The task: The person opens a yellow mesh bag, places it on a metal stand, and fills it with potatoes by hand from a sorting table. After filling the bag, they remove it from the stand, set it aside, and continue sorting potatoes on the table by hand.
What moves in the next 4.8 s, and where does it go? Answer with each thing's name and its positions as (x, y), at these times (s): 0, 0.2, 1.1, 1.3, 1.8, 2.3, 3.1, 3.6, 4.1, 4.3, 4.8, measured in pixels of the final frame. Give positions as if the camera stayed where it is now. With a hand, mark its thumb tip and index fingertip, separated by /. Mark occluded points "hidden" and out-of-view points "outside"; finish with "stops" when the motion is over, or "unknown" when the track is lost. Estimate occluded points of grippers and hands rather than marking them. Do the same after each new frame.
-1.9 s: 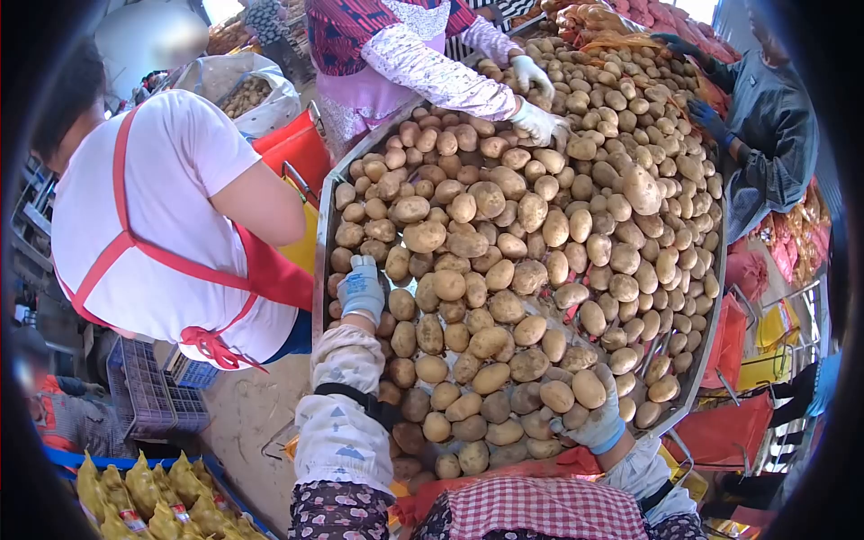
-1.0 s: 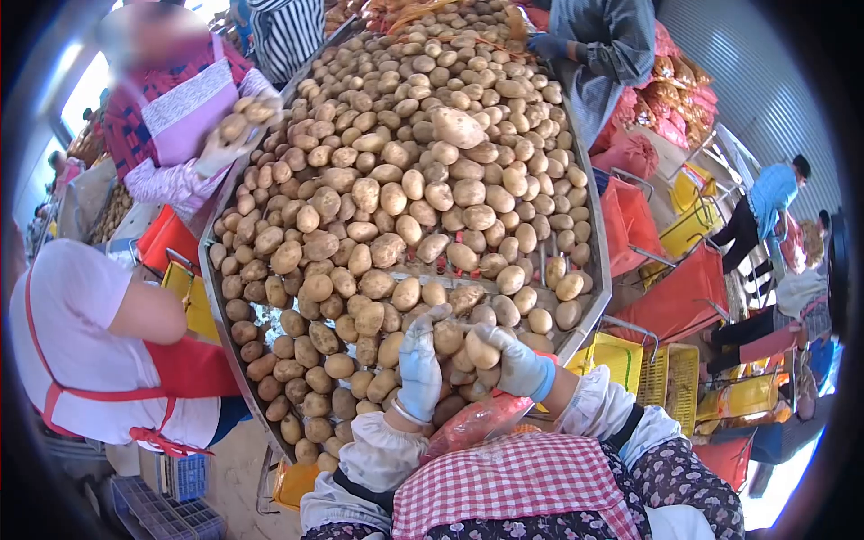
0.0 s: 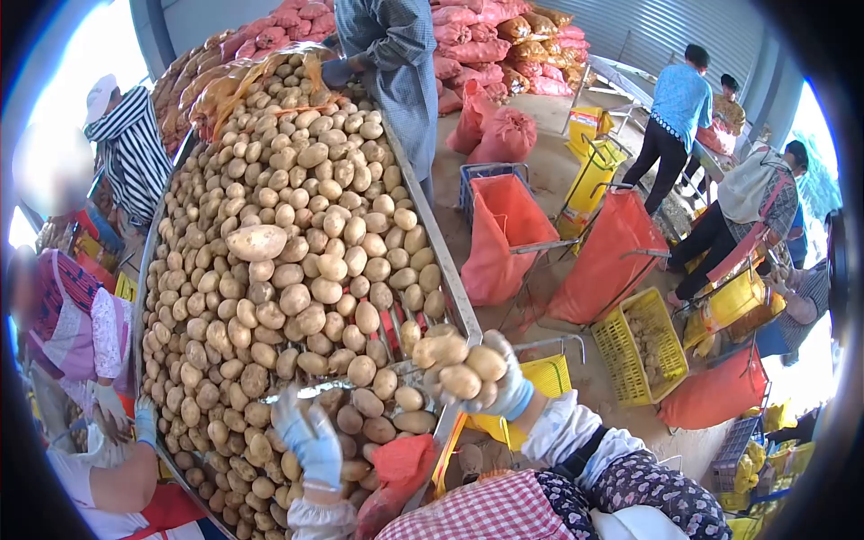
handful of potatoes: (460, 366) (522, 288) (465, 286) (452, 290) (443, 304) hidden hidden hidden hidden hidden hidden
left hand: (314, 411)/(294, 389) (312, 449)/(282, 433) unknown
right hand: (493, 327)/(440, 346) (551, 263)/(508, 269) (485, 233)/(436, 266) (462, 299)/(427, 268) (467, 281)/(420, 301) (515, 201)/(504, 212) (309, 478)/(292, 449) (320, 471)/(300, 433) (316, 473)/(297, 424) (313, 473)/(291, 427) (309, 475)/(286, 442)

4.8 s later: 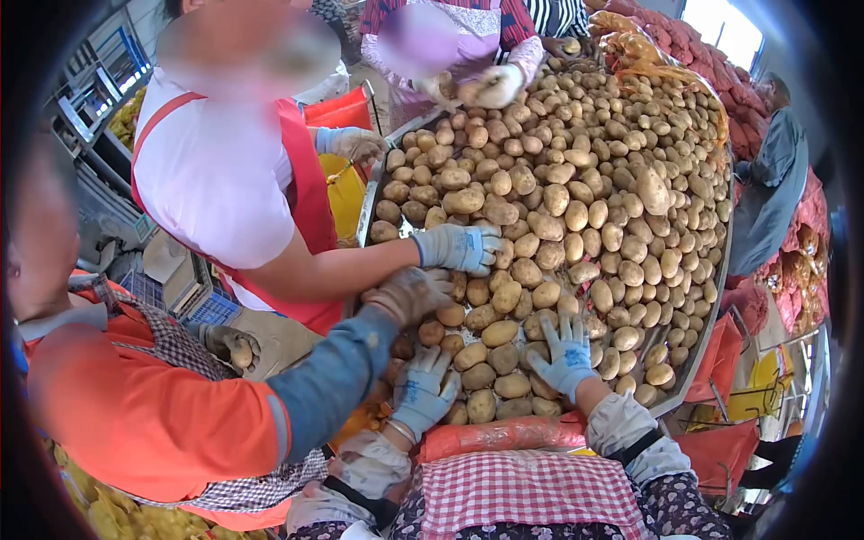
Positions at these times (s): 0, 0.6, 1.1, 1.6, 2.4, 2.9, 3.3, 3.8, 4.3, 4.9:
handful of round potatoes: hidden hidden hidden (555, 332) (572, 338) (602, 365) (598, 383) (561, 359) (563, 356) (583, 366)
left hand: (455, 375)/(444, 345) (452, 354)/(448, 335) (416, 276)/(392, 263) (472, 305)/(458, 272) (552, 348)/(545, 314) (475, 383)/(474, 340) (440, 341)/(434, 315) (442, 396)/(434, 365) (446, 344)/(434, 315) (458, 361)/(447, 336)
right hand: (529, 356)/(543, 317) (517, 380)/(516, 347) (532, 373)/(533, 341) (564, 320)/(533, 312) (595, 323)/(561, 315) (628, 368)/(601, 335) (618, 358)/(592, 351) (552, 371)/(565, 339) (552, 368)/(570, 339) (608, 345)/(572, 341)

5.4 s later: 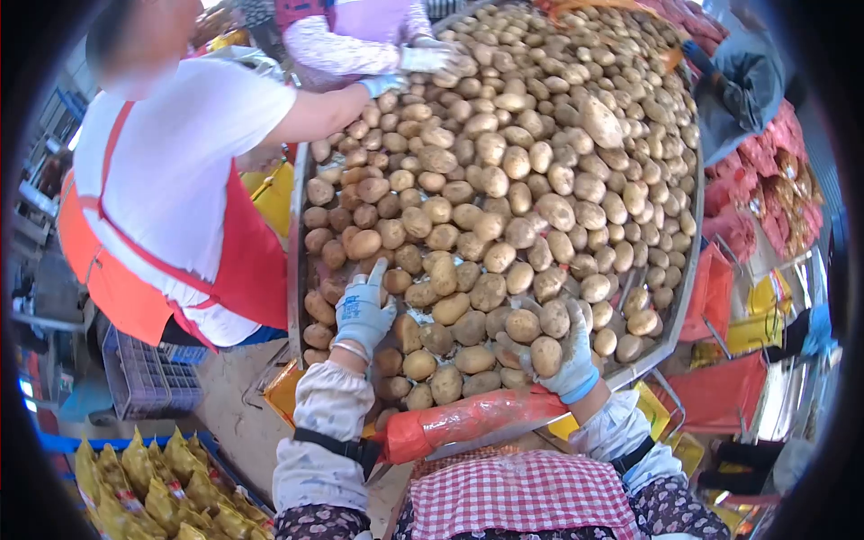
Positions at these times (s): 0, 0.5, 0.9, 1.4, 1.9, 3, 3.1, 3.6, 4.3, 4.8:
handful of round potatoes: (543, 331) (541, 331) (527, 332) (551, 335) (659, 345) (711, 315) (705, 316) (632, 320) hidden hidden
left hand: (392, 300)/(383, 273) (397, 282)/(377, 256) (507, 324)/(505, 296) (524, 302)/(533, 285) (481, 340)/(482, 300) (480, 338)/(481, 296) (484, 337)/(484, 298) (465, 355)/(464, 326) (393, 388)/(365, 337) (396, 397)/(369, 346)
right hand: (555, 324)/(535, 306) (582, 298)/(527, 296) (570, 300)/(522, 295) (585, 337)/(558, 307) (696, 344)/(667, 317) (732, 296)/(710, 293) (728, 294)/(701, 291) (640, 300)/(619, 299) (488, 381)/(498, 374) (461, 390)/(468, 386)

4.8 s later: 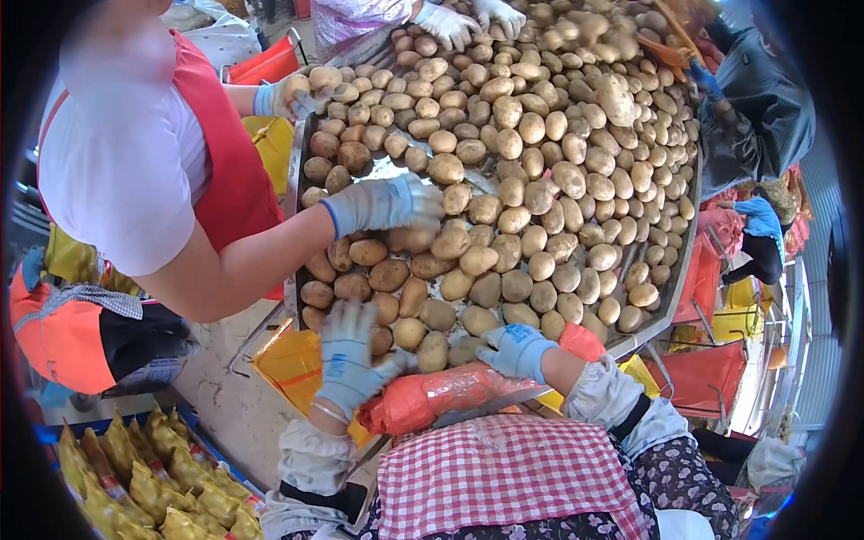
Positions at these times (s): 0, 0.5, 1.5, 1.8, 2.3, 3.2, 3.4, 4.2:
large dirty potato: hidden (404, 275) (485, 298) (490, 302) (515, 284) (543, 264) (538, 268) (541, 282)
left hand: (405, 360)/(377, 304) (408, 339)/(380, 292) (498, 314)/(478, 252) (498, 294)/(486, 273) (432, 299)/(417, 264) (402, 237)/(391, 214) (414, 206)/(406, 179) (470, 179)/(448, 154)
right hand: (474, 352)/(477, 350) (456, 360)/(440, 346) (523, 281)/(492, 259) (506, 294)/(483, 274) (543, 267)/(506, 269) (532, 261)/(550, 245) (531, 267)/(543, 252) (556, 239)/(536, 224)

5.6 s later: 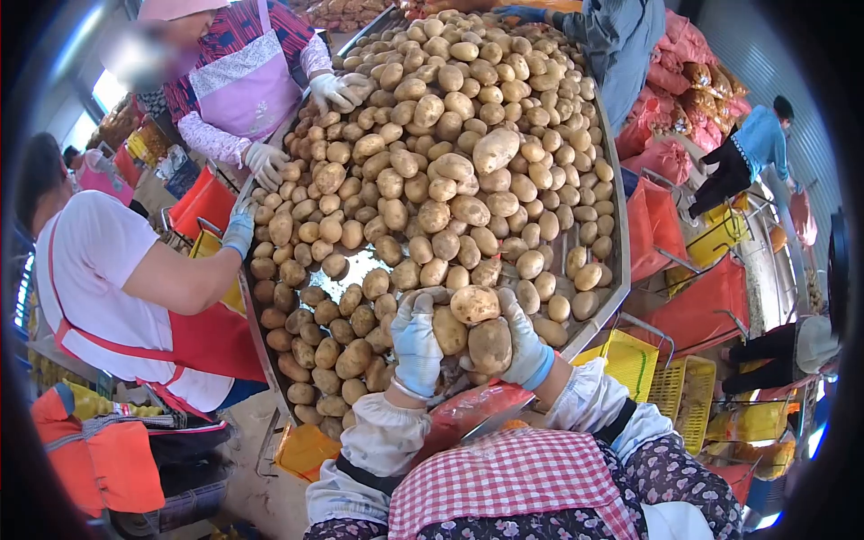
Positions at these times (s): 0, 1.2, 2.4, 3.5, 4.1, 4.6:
large dirty potato: (490, 346) (521, 371) hidden hidden hidden hidden
pale oval potato: (475, 305) (502, 334) hidden hidden hidden hidden
large round potato: hidden hidden hidden (456, 305) (443, 309) (493, 306)
left hand: (423, 296)/(440, 290) (489, 322)/(492, 309) (373, 383)/(358, 362) (392, 356)/(368, 327) (424, 299)/(440, 287) (419, 334)/(399, 304)
right hand: (506, 290)/(464, 301) (528, 314)/(491, 331) (464, 311)/(446, 285) (466, 271)/(431, 290) (483, 287)/(451, 304) (506, 283)/(474, 306)

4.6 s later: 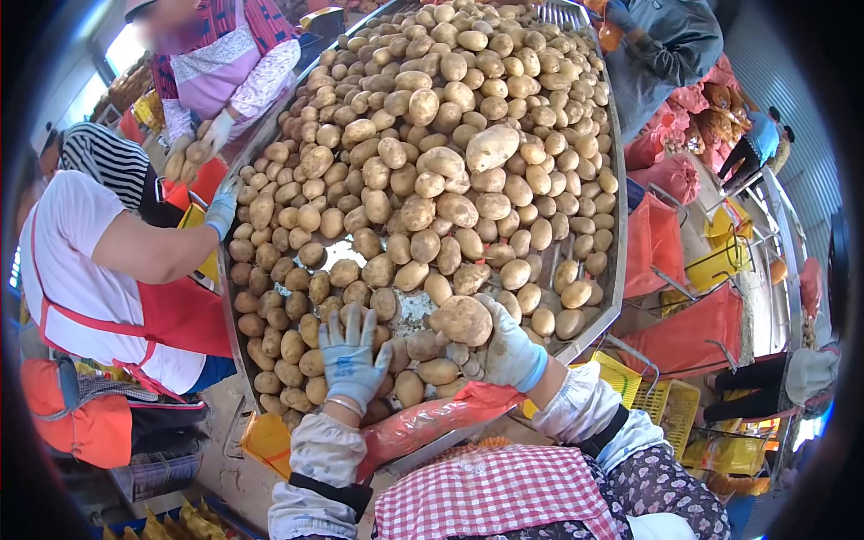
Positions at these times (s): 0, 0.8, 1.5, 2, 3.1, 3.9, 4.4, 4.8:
large round potato: (464, 320) (413, 330) (367, 340) (393, 321) (621, 367) hidden hidden hidden
large oblong potato: hidden hidden (449, 204) (475, 253) (647, 360) hidden hidden hidden
large mottled potato: hidden hidden (425, 228) (425, 228) (425, 228) (439, 292) (494, 320) (472, 337)
left hand: (387, 338)/(368, 304) (384, 316)/(397, 296) (335, 327)/(358, 314) (349, 301)/(392, 283) (428, 270)/(411, 231) (405, 282)/(449, 276) (394, 361)/(377, 324) (394, 384)/(381, 349)
right hand: (482, 296)/(443, 318) (436, 283)/(431, 255) (448, 216)/(454, 190) (501, 226)/(460, 237) (667, 349)/(631, 342) (495, 321)/(487, 282) (525, 282)/(474, 293) (466, 322)/(454, 312)

